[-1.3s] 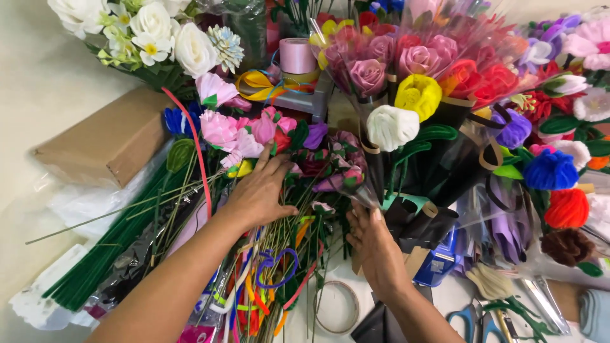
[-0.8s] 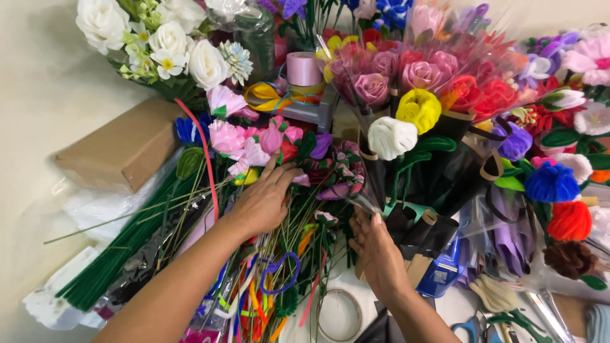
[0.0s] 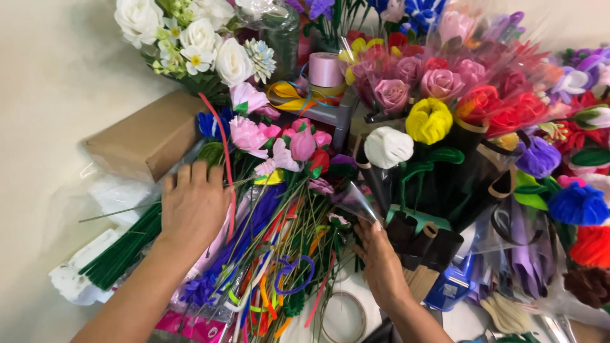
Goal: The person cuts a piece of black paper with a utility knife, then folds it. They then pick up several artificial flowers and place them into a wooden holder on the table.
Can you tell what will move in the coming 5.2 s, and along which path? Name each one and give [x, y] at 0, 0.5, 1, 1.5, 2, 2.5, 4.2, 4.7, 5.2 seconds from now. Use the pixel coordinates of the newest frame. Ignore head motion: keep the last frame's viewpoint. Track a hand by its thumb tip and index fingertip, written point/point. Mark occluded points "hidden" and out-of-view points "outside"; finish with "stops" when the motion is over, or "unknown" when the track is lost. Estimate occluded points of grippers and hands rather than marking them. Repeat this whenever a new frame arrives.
purple pipe-cleaner tulip: [342, 163] [342, 163] [342, 163] [335, 160] [345, 132] [392, 19] hidden [603, 201] [603, 201]
pink pipe-cleaner tulip: hidden hidden hidden hidden hidden hidden [209, 18] [135, 25] [281, 208]
left hand: [231, 191]/[216, 174] [252, 220]/[264, 207] [307, 213]/[297, 166] [295, 215]/[294, 170] [305, 223]/[311, 203] [318, 224]/[329, 203] [224, 74]/[220, 60] [185, 100]/[176, 92] [339, 270]/[341, 225]
right hand: [377, 226]/[368, 212] [394, 220]/[370, 198] [386, 220]/[372, 199] [324, 193]/[336, 171] [341, 147]/[336, 141] [379, 86]/[362, 52] unknown

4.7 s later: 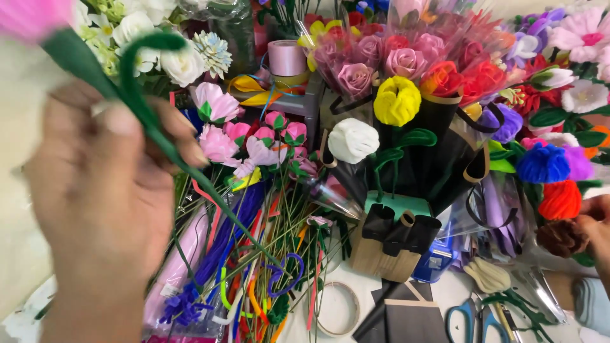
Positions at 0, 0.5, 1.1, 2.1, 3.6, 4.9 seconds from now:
pink pipe-cleaner tulip: [48, 29] [264, 216] [372, 294] stops
bunch of pink artificial flowers with wire stems: [253, 151] [253, 151] [253, 151] [245, 161] [239, 155] [239, 165]
left hand: [126, 116]/[114, 107] [334, 282]/[329, 229] outside/[396, 335] [227, 241]/[211, 213] [186, 190]/[189, 159] [183, 195]/[188, 171]
right hand: [578, 221]/[576, 214] [606, 269]/[580, 255] outside [439, 335]/[430, 306] [367, 325]/[363, 314] [366, 328]/[362, 314]

